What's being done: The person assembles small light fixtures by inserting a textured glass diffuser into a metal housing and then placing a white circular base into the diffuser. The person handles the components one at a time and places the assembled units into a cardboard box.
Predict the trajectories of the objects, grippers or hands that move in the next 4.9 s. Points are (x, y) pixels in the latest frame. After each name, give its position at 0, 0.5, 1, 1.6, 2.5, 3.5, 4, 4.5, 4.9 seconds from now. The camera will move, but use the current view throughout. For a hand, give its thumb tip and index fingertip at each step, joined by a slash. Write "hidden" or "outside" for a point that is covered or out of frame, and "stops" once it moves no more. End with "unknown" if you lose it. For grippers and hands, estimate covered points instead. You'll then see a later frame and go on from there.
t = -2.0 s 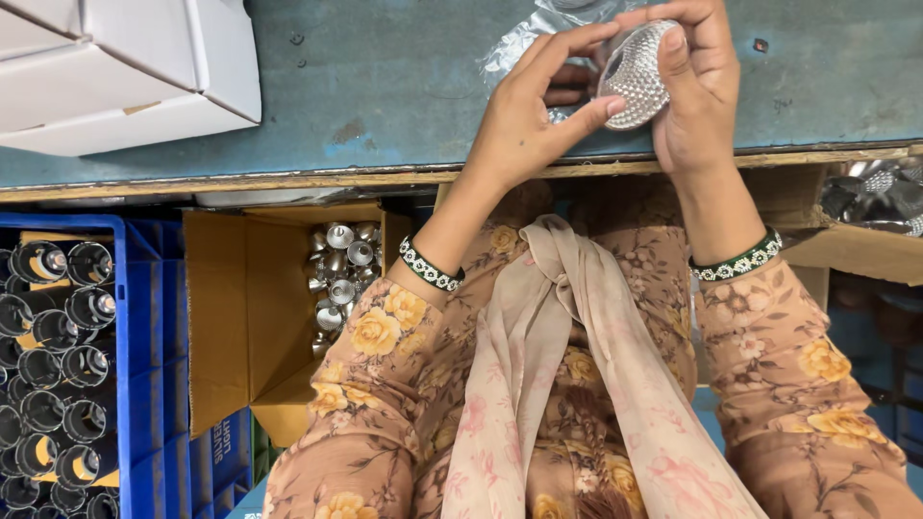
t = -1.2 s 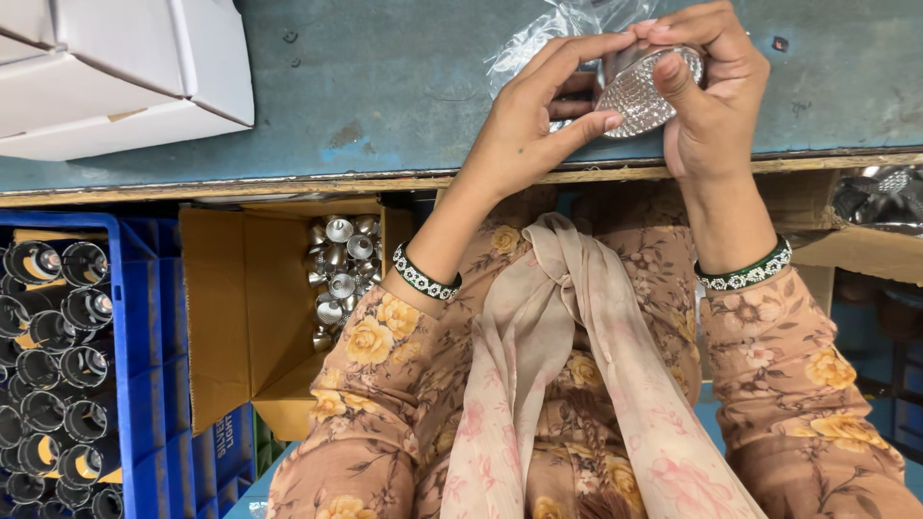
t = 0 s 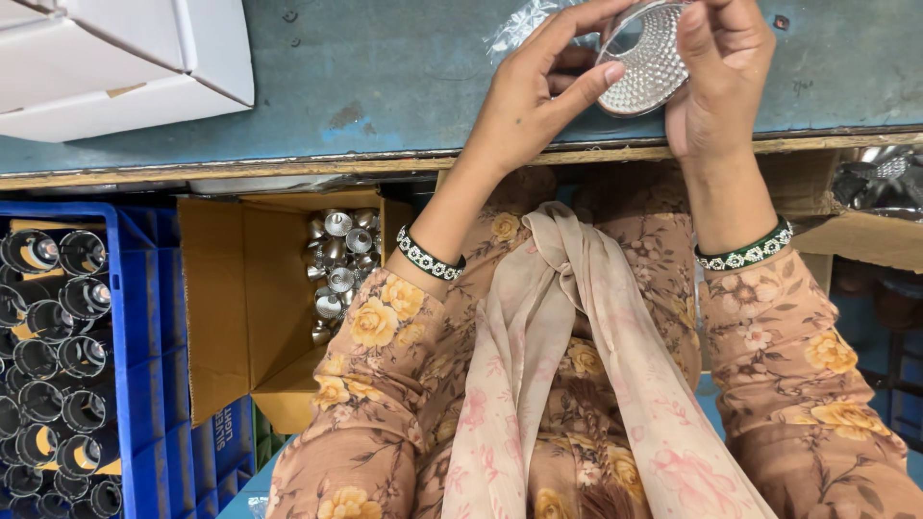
silver dimpled reflector cup with clear lens: (645, 58) (635, 35) (646, 26) (629, 20) (637, 45) (643, 48) (640, 43) (620, 31) (630, 51)
left hand: (617, 72)/(616, 15) (586, 44)/outside (618, 37)/outside (640, 83)/outside (628, 123)/outside (626, 123)/outside (629, 118)/outside (626, 100)/outside (624, 88)/(683, 21)
right hand: (696, 7)/outside (636, 92)/outside (625, 93)/outside (599, 97)/outside (647, 91)/outside (642, 94)/(659, 5) (645, 86)/outside (637, 64)/outside (623, 55)/outside

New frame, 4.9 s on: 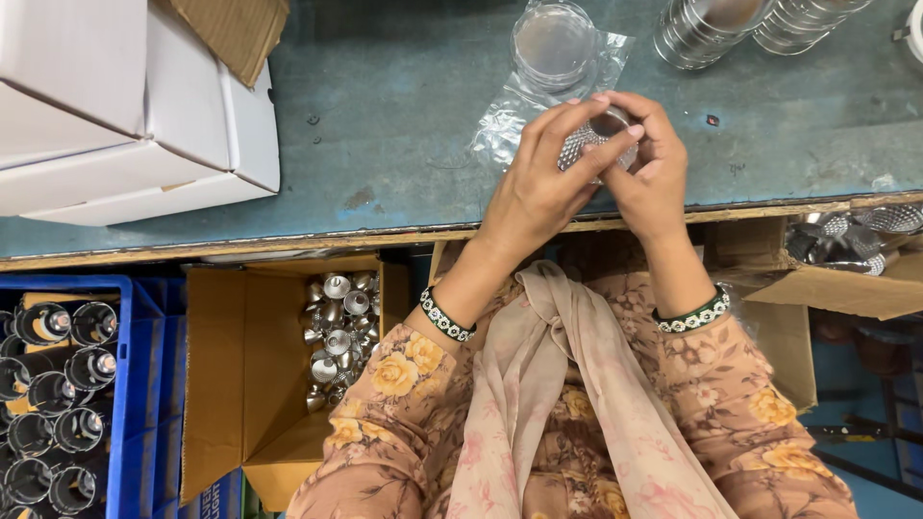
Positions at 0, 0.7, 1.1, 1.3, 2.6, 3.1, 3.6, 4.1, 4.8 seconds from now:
silver dimpled reflector cup with clear lens: (597, 146) (613, 144) (612, 152) (610, 154) (598, 160) (598, 151) (601, 152) (866, 267) hidden
left hand: (594, 173)/(634, 129) (598, 174)/(599, 95) (596, 177)/(605, 101) (595, 175)/(607, 101) (595, 152)/(604, 111) (583, 139)/(581, 95) (577, 170)/(577, 116) (561, 157)/(564, 121) (480, 110)/(507, 79)
right hand: (591, 148)/(610, 95) (624, 151)/(635, 106) (613, 158)/(625, 140) (610, 161)/(626, 145) (612, 147)/(624, 121) (634, 138)/(624, 109) (646, 132)/(627, 108) (914, 275)/(893, 250) (921, 206)/outside

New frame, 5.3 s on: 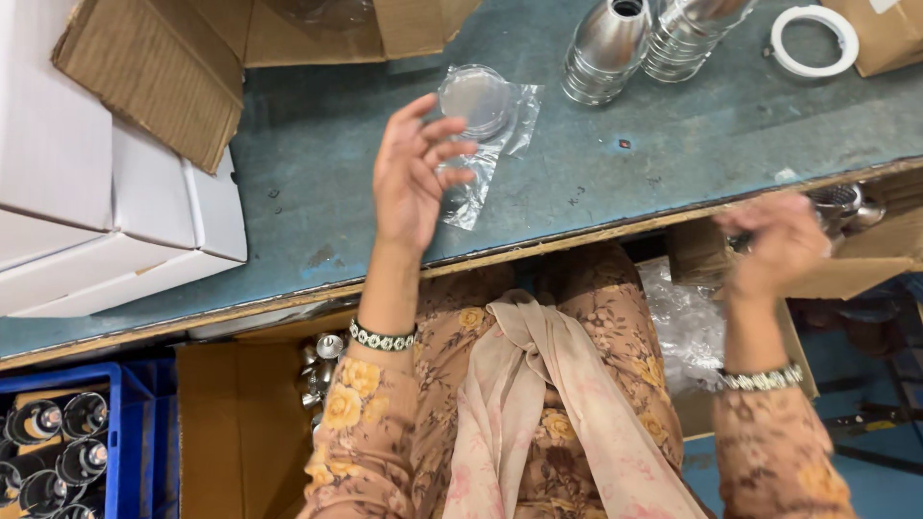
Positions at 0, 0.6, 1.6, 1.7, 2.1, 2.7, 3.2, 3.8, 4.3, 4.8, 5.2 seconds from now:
silver dimpled reflector cup: (613, 32) (613, 32) (613, 32) (613, 32) (613, 32) (621, 29) outside outside (561, 180) stops
clear round lens disc: hidden (471, 107) (502, 180) (503, 176) (507, 184) (510, 177) (510, 173) (517, 171) (534, 183) stops
left hand: (412, 128)/(434, 99) (491, 142)/(488, 66) (504, 190)/(497, 117) (502, 199)/(497, 122) (517, 228)/(506, 137) (518, 222)/(511, 137) (519, 216)/(511, 133) (520, 213)/(512, 131) (543, 223)/(531, 149) stops
right hand: (790, 198)/(747, 224) (622, 141)/(620, 138) (631, 140)/(628, 139) (649, 130)/(650, 130) (622, 51)/(636, 41) (623, 54)/(661, 24) (648, 16)/(685, 2) (687, 2)/outside (578, 196)/(591, 187) (577, 208)/(589, 193) (576, 205)/(589, 194)

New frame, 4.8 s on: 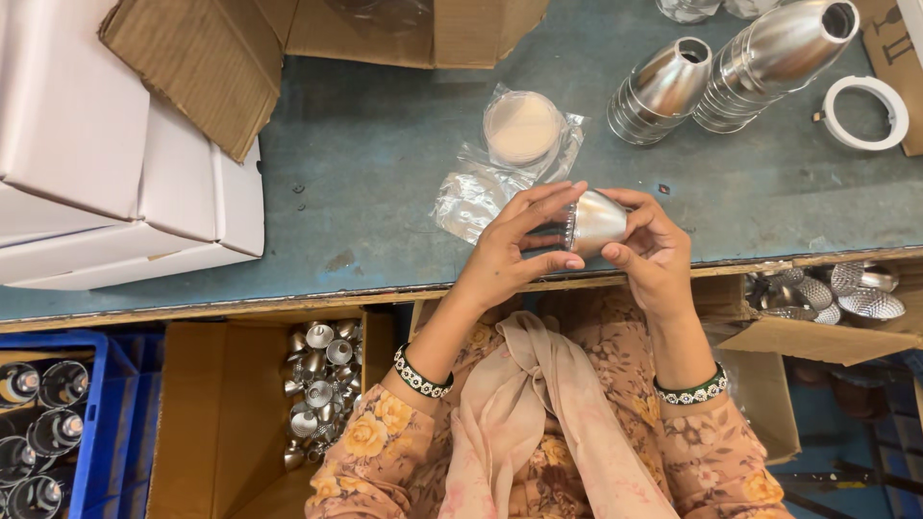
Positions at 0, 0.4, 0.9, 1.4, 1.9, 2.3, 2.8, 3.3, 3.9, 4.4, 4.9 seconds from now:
silver dimpled reflector cup: (596, 223) (595, 224) (595, 227) (591, 223) (576, 225) (560, 228) (591, 208) (589, 208) (560, 222) (570, 224) (545, 211)
clear round lens disc: (571, 223) (569, 225) (570, 227) (567, 221) (560, 226) (558, 230) (590, 210) (589, 210) (560, 223) (571, 236) (545, 211)
left hand: (578, 266)/(578, 186) (578, 267)/(578, 187) (580, 271)/(579, 192) (579, 269)/(571, 178) (585, 271)/(573, 187) (577, 262)/(583, 200) (580, 234)/(568, 171) (567, 223)/(565, 171) (556, 207)/(568, 181) (570, 247)/(563, 189) (532, 209)/(531, 175)
right hand: (609, 249)/(622, 235) (608, 246)/(621, 236) (608, 250)/(621, 238) (607, 246)/(618, 233) (611, 242)/(619, 199) (558, 216)/(565, 187) (599, 196)/(613, 176) (604, 199)/(621, 178) (576, 206)/(585, 190) (582, 231)/(596, 206) (572, 248)/(583, 184)

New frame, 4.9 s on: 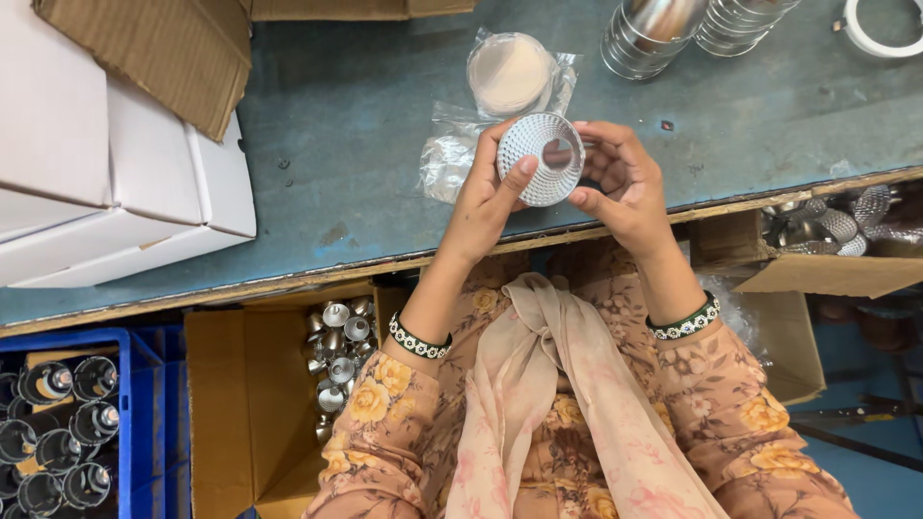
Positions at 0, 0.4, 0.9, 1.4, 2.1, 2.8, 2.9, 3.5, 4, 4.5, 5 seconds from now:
silver dimpled reflector cup: (541, 160) (543, 179) (832, 260) hidden hidden hidden hidden hidden hidden hidden hidden
clear round lens disc: (541, 160) (541, 179) (847, 264) hidden hidden hidden hidden hidden hidden hidden hidden
left hand: (525, 159)/(524, 123) (537, 181)/(534, 133) (535, 193)/(536, 154) (533, 187)/(536, 154) (538, 193)/(546, 180) (559, 196)/(562, 190) (565, 193)/(564, 185) (531, 101)/(519, 28) (515, 112)/(511, 15) (518, 111)/(519, 22) (521, 96)/(507, 23)
right hand: (571, 196)/(579, 127) (581, 189)/(574, 141) (883, 274)/(849, 233) (778, 225)/(772, 220) (560, 211)/(567, 193) (538, 221)/(542, 203) (542, 229)/(546, 211) (564, 272)/(563, 254) (562, 274)/(563, 259) (565, 275)/(564, 260) (570, 276)/(566, 261)

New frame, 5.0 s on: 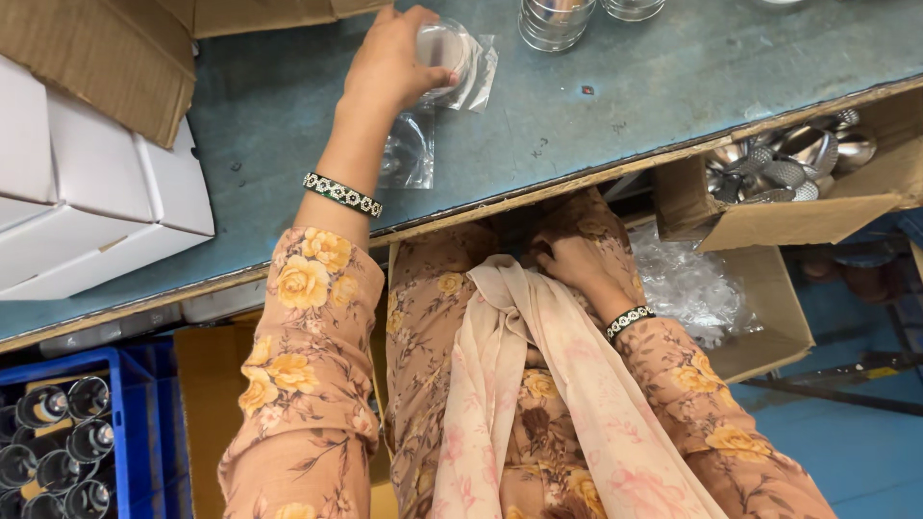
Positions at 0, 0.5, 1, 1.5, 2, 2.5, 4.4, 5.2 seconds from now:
silver dimpled reflector cup: (557, 7) (557, 7) (557, 7) (557, 7) (557, 7) (557, 7) hidden (531, 89)
clear round lens disc: (437, 55) (418, 39) (451, 129) (471, 133) (470, 131) (469, 126) (462, 132) (469, 127)
left hand: (454, 82)/(432, 16) (431, 37)/outside (448, 148)/(437, 102) (482, 168)/(459, 116) (492, 175)/(459, 105) (475, 161)/(434, 97) (473, 165)/(438, 90) (496, 165)/(460, 89)
right hand: (535, 255)/(532, 241) (533, 248)/(528, 236) (527, 212)/(533, 199) (536, 205)/(541, 192) (519, 208)/(519, 190) (502, 260)/(498, 248) unknown

